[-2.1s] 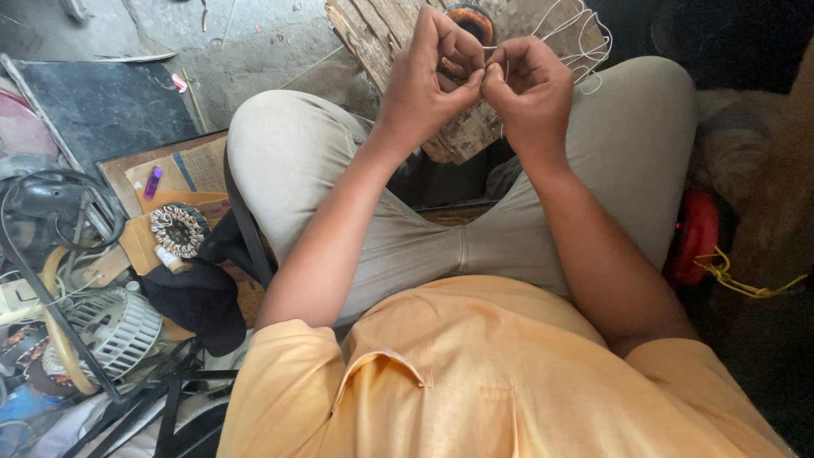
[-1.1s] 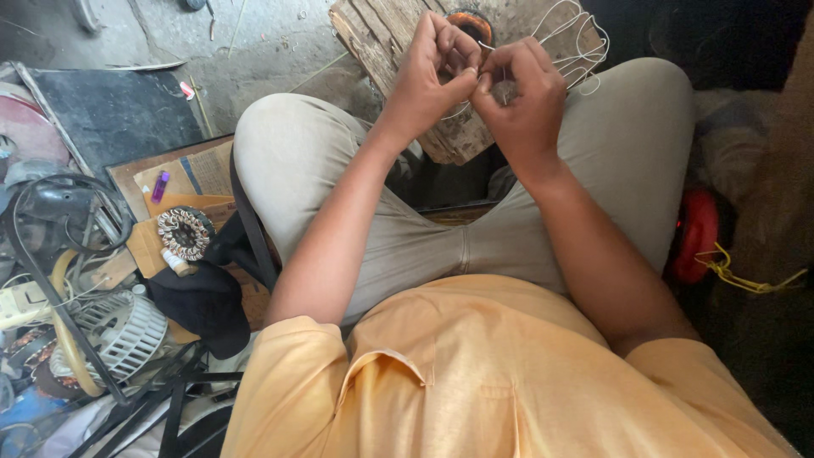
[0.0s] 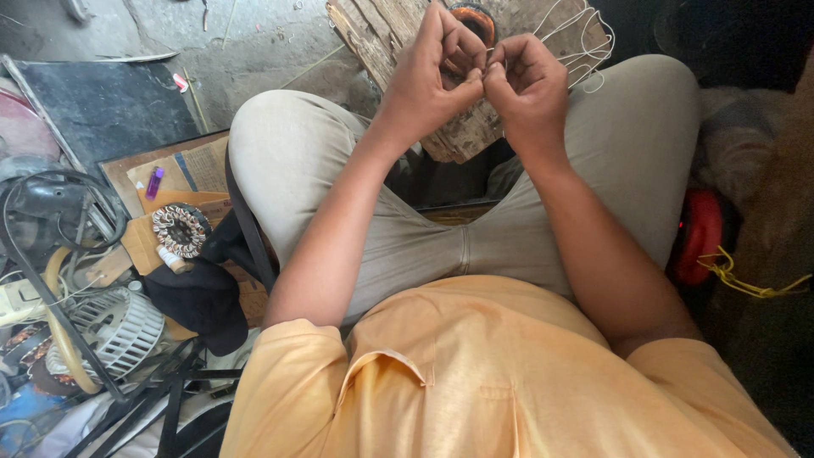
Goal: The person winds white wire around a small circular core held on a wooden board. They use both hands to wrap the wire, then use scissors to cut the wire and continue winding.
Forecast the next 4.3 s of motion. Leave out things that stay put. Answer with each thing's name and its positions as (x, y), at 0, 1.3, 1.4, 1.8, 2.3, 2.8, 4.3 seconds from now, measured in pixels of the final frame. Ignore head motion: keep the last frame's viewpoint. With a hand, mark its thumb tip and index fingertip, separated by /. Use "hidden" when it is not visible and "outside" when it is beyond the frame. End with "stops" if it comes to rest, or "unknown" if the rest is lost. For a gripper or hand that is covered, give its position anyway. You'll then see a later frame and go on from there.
left hand: (481, 71)/(447, 48) (478, 63)/(454, 43) (481, 78)/(462, 51) (470, 82)/(473, 74) (473, 60)/(475, 54) (472, 52)/(473, 48) (486, 39)/(479, 29)
right hand: (492, 64)/(493, 62) (495, 59)/(494, 61) (498, 56)/(497, 58) (499, 58)/(501, 58) (505, 37)/(496, 36) (487, 43)/(485, 40) (503, 29)/(504, 26)

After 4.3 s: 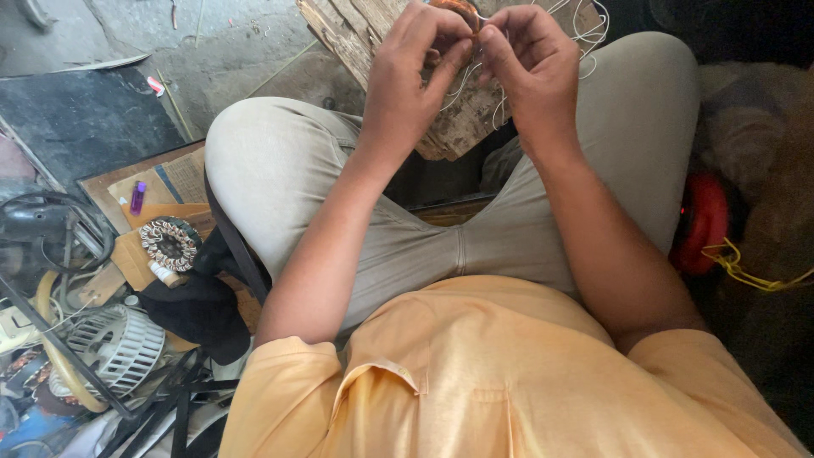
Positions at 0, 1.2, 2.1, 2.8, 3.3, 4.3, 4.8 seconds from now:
thin white wire: (481, 61) (483, 61) (479, 59) (501, 68) (489, 60) (497, 78) (498, 86)
left hand: (470, 45)/(461, 35) (456, 45)/(468, 50) (458, 54)/(461, 36) (452, 36)/(454, 31) (458, 49)/(457, 33) (452, 82)/(479, 65) (469, 92)/(489, 81)
right hand: (489, 31)/(490, 26) (482, 44)/(491, 45) (489, 52)/(482, 60) (517, 24)/(497, 33) (501, 42)/(486, 57) (496, 58)/(481, 64) (498, 59)/(489, 70)

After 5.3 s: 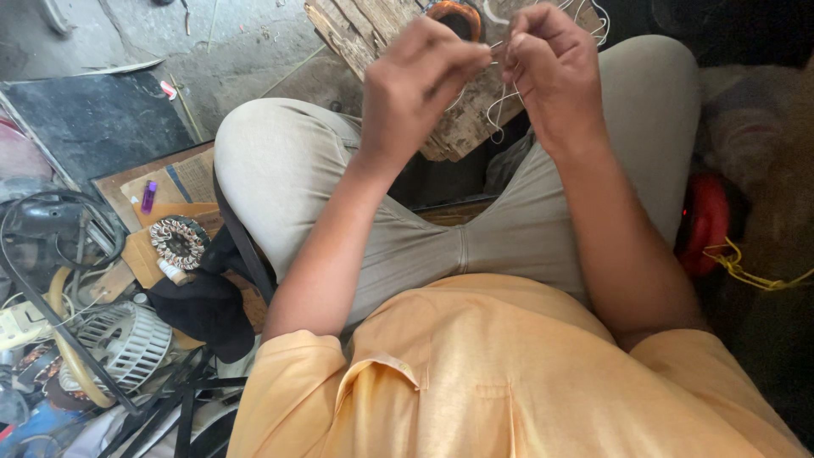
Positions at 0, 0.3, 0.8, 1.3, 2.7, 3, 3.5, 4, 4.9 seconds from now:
thin white wire: (509, 76) (506, 64) (512, 66) (503, 60) (492, 37) (506, 35) (507, 55) (513, 60) (505, 47)
left hand: (478, 63)/(478, 50) (465, 41)/(472, 33) (455, 26)/(463, 22) (449, 19)/(451, 13) (473, 39)/(469, 25) (471, 40)/(465, 32) (456, 29)/(450, 27) (455, 44)/(453, 32) (478, 53)/(470, 44)
right hand: (517, 39)/(515, 35) (518, 35)/(522, 31) (527, 26)/outside (511, 30)/(518, 30) (489, 36)/(480, 22) (493, 32)/(486, 30) (503, 27)/(502, 48) (521, 17)/(513, 42) (487, 40)/(488, 53)

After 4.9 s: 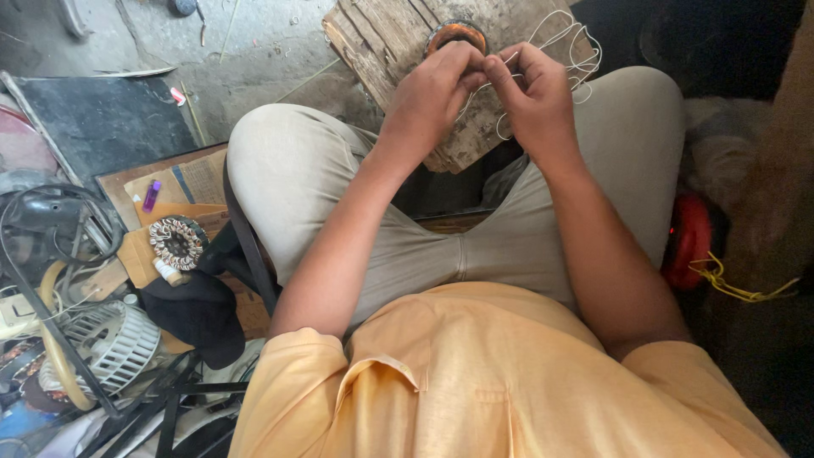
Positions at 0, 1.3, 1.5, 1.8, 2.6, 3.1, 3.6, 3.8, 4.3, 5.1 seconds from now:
thin white wire: (506, 71) (498, 81) (499, 83) (487, 87) (485, 84) (482, 83) (477, 84) (477, 85) (478, 87) (486, 80)
left hand: (483, 74)/(476, 66) (459, 56)/(459, 59) (462, 66)/(461, 68) (462, 91)/(467, 86) (464, 84)/(465, 84) (463, 80)/(469, 81) (460, 81)/(469, 83) (457, 84)/(464, 87) (454, 86)/(461, 84) (471, 68)/(468, 60)
right hand: (490, 64)/(491, 76) (479, 80)/(484, 65) (479, 78)/(484, 65) (477, 75)/(476, 64) (471, 86)/(475, 72) (474, 75)/(474, 66) (473, 78)/(475, 67) (473, 83)/(473, 71) (470, 90)/(473, 77) (481, 74)/(489, 69)

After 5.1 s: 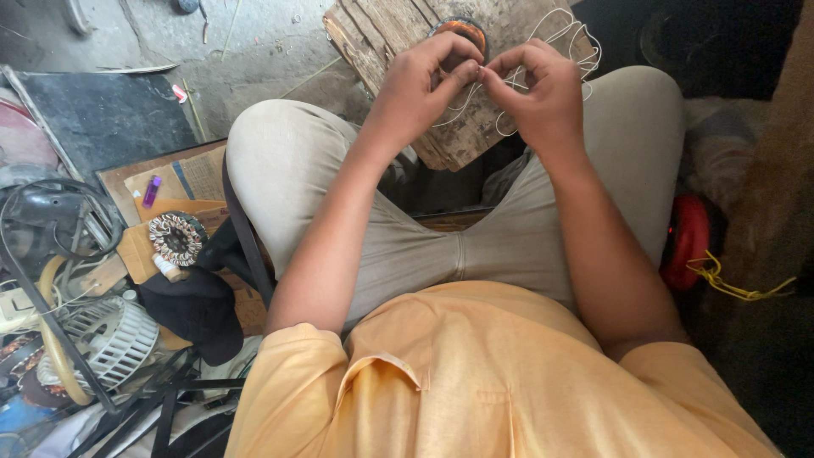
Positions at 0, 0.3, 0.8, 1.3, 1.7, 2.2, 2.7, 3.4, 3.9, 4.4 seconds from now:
thin white wire: (488, 79) (489, 72) (483, 69) (485, 72) (480, 71) (476, 90) (491, 62) (477, 81) stops
left hand: (474, 66)/(471, 58) (479, 61)/(479, 48) (464, 44)/(465, 48) (476, 64)/(478, 61) (462, 47)/(463, 48) (460, 47)/(464, 45) (466, 53)/(455, 38) (470, 92)/(462, 69) (473, 82)/(460, 58) (468, 75)/(451, 48)
right hand: (484, 73)/(492, 68) (494, 69)/(504, 62) (485, 72)/(497, 64) (486, 70)/(500, 65) (481, 73)/(499, 68) (473, 99)/(480, 90) (498, 63)/(507, 59) (480, 78)/(485, 63) (478, 81)/(484, 68) (476, 80)/(480, 74)

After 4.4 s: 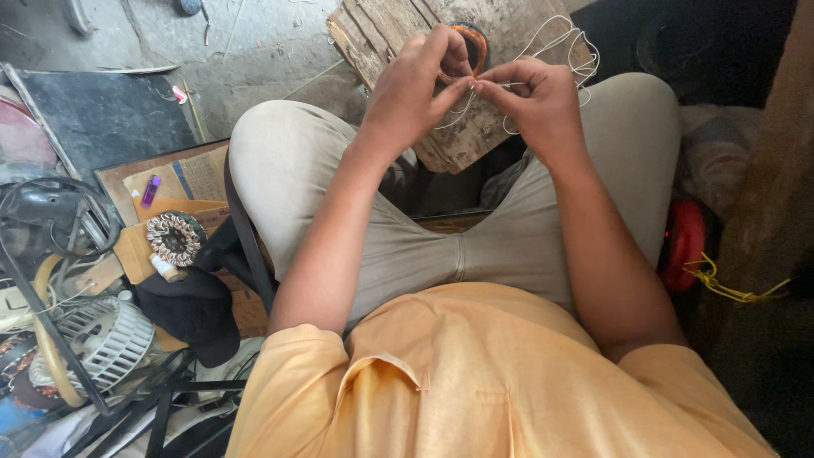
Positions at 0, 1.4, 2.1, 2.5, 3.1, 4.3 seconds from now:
left hand: (471, 80)/(454, 54) (475, 78)/(456, 55) (469, 89)/(458, 68) (467, 119)/(462, 96) (461, 93)/(446, 75) (467, 100)/(468, 92)

